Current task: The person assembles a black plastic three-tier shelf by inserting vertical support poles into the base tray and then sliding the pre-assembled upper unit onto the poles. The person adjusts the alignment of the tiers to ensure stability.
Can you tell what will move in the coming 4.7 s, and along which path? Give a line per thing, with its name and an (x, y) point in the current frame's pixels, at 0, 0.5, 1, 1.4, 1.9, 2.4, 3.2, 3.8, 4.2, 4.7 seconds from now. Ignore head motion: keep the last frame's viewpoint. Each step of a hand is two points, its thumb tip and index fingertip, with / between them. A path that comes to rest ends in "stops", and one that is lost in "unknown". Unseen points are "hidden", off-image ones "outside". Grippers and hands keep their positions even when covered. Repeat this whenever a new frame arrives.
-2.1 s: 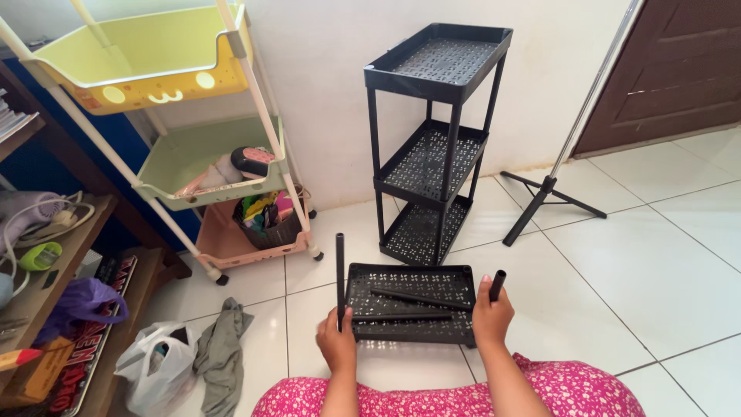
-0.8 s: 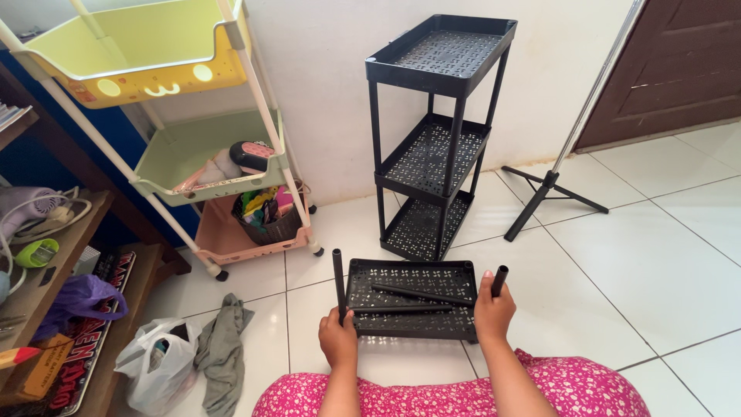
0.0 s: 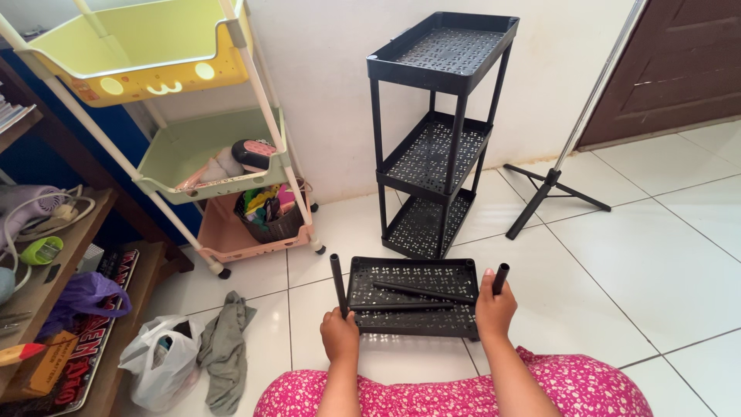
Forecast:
black support pole: (340, 290) (334, 290) (332, 289) (339, 291) (335, 291) (335, 292) (334, 273) (338, 294) (341, 306) (342, 311)
left hand: (351, 314)/(346, 312) (350, 313)/(345, 310) (350, 313)/(347, 313) (350, 315)/(346, 313) (351, 314)/(347, 314) (351, 315)/(348, 315) (341, 254)/(332, 247) (335, 245)/(346, 257) (332, 251)/(344, 264) (327, 251)/(341, 258)

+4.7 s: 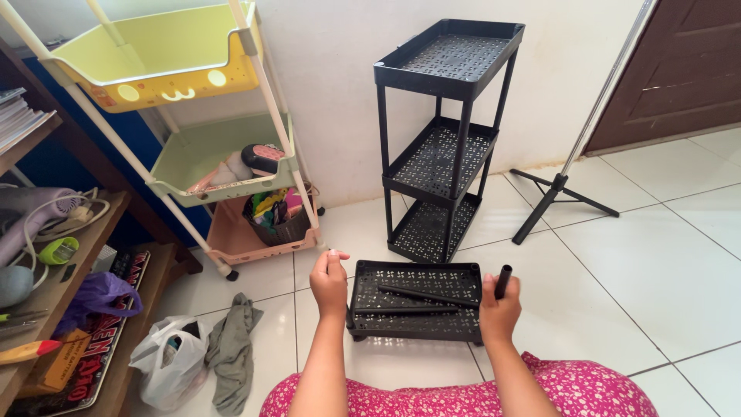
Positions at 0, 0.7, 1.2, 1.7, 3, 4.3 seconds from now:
black perforated base tray: (417, 301) (417, 301) (417, 301) (418, 309) (415, 316) (415, 316)
black support pole: (347, 313) hidden hidden hidden (342, 338) (342, 338)
black support pole: (499, 292) (500, 290) (494, 308) (499, 300) (506, 310) (506, 310)
black support pole: (427, 297) (427, 297) (427, 297) (427, 297) (422, 320) (412, 334)
black support pole: (406, 309) (406, 309) (406, 309) (406, 309) (411, 342) (408, 340)
left hand: (334, 252)/(348, 260) (337, 250)/(350, 262) (336, 253)/(347, 262) (330, 268)/(340, 271) (408, 340)/(397, 342) (402, 349)/(394, 329)
right hand: (488, 276)/(494, 284) (498, 271)/(492, 289) (503, 263)/(498, 289) (507, 270)/(494, 288) (429, 343)/(433, 339) (428, 337)/(431, 333)

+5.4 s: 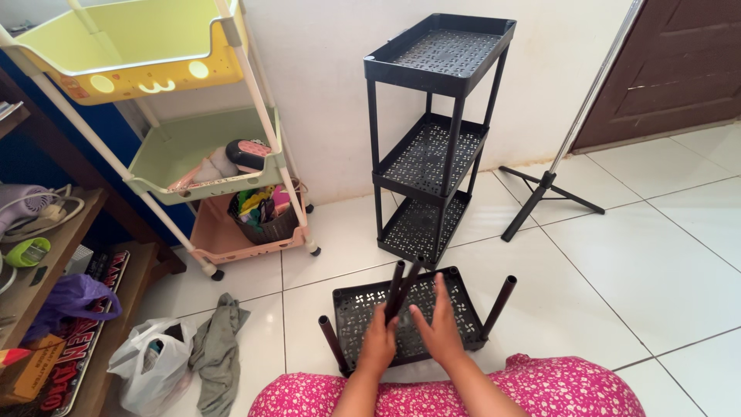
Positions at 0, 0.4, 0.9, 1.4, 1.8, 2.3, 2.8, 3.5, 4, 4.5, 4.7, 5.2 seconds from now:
black perforated base tray: (406, 317) (406, 317) (406, 317) (406, 317) (406, 317) (406, 317) (406, 317) (406, 317) (406, 317) (424, 325) (416, 322) (408, 317)
black support pole: (498, 307) (498, 307) (498, 307) (498, 307) (498, 307) (498, 307) (498, 307) hidden hidden (511, 269) (494, 267) (480, 262)
black support pole: (408, 281) (419, 311) (416, 316) (412, 295) (418, 307) (413, 314) (409, 301) (371, 214) (335, 203) (386, 226) (379, 231) (335, 236)
black support pole: (394, 293) (412, 302) (410, 304) (402, 301) (406, 302) (403, 304) (400, 304) (368, 221) (326, 208) (376, 234) (369, 238) (323, 244)
left hand: (394, 319)/(387, 305) (407, 329)/(401, 308) (409, 331)/(401, 315) (408, 327)/(403, 314) (409, 327)/(403, 312) (409, 334)/(402, 309) (400, 327)/(397, 312) (355, 271)/(343, 260) (330, 248)/(319, 247) (380, 269)/(373, 273) (380, 268)/(377, 271) (345, 273)/(349, 277)
right hand: (413, 308)/(441, 276) (408, 314)/(413, 287) (403, 318)/(400, 305) (406, 318)/(408, 307) (408, 317)/(407, 302) (403, 322)/(402, 310) (400, 323)/(408, 297) (472, 286)/(503, 255) (499, 266)/(532, 231) (505, 266)/(520, 246) (483, 265)/(499, 241) (462, 245)/(470, 237)

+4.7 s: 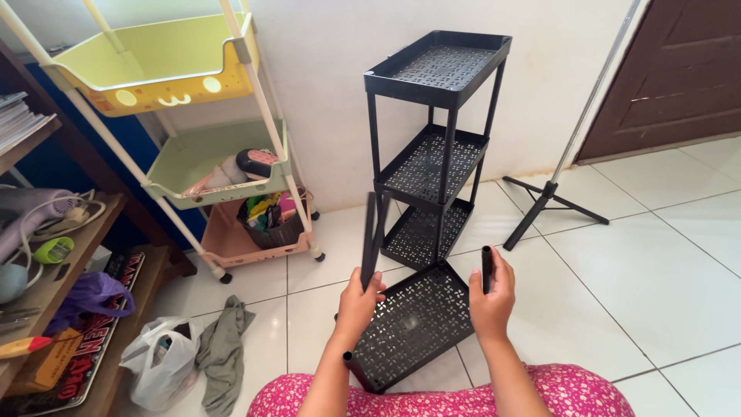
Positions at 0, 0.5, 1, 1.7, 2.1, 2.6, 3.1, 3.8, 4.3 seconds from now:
black perforated base tray: (412, 326) (403, 319) (415, 329) (383, 320) (375, 342) (367, 331) stops
black support pole: (486, 272) (471, 266) (500, 297) (455, 320) (428, 367) stops
black support pole: (379, 237) (335, 241) (302, 237) (296, 217) (335, 199) (445, 241) (460, 265) (456, 269) (462, 275)
black support pole: (367, 243) (324, 247) (288, 246) (291, 225) (325, 208) (433, 252) (393, 286) (385, 302) (388, 306)
left hand: (378, 272)/(375, 276) (344, 277)/(348, 281) (315, 276)/(316, 279) (293, 252)/(281, 249) (343, 241)/(344, 244) (443, 283)/(449, 281) (410, 302)/(402, 282) (405, 321)/(394, 300) (404, 323)/(397, 309)
right hand: (476, 271)/(491, 248) (453, 250)/(461, 242) (493, 262)/(504, 260) (449, 299)/(458, 288) (430, 352)/(435, 339) (436, 301)/(434, 287) (448, 287)/(453, 279) (441, 304)/(444, 296) (440, 306)/(449, 296)

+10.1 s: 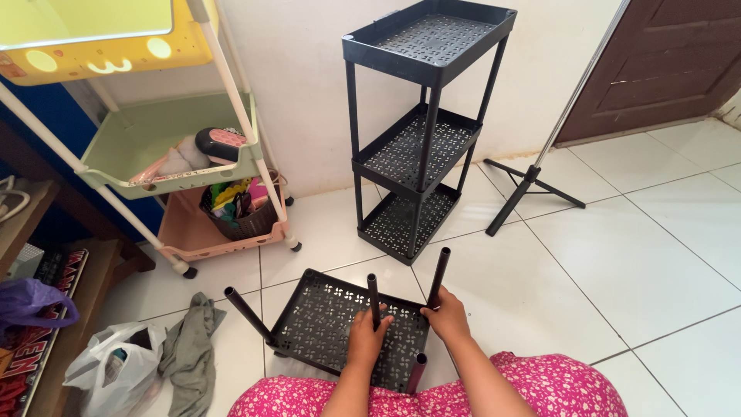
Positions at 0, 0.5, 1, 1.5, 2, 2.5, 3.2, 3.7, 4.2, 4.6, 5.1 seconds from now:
black perforated base tray: (350, 330) (350, 330) (358, 314) (363, 310) (354, 310) (347, 305) stops
black support pole: (439, 279) (439, 280) (446, 279) (445, 283) (415, 298) (407, 322) (404, 329) (404, 332) (405, 332) (404, 331) (406, 324)
black support pole: (375, 302) (377, 303) (358, 304) (322, 238) (382, 197) (363, 256) (364, 288) (358, 302) stops
left hand: (391, 319)/(382, 307) (393, 319)/(385, 306) (376, 306)/(369, 297) (340, 275)/(341, 266) (384, 256)/(380, 245) (373, 293)/(368, 285) (374, 310)/(368, 299) (372, 316)/(366, 306) stops
right hand: (424, 311)/(431, 295) (426, 316)/(429, 305) (430, 311)/(435, 302) (427, 313)/(436, 311) (406, 332)/(411, 322) (389, 334)/(396, 301) (409, 289)/(403, 306) stops

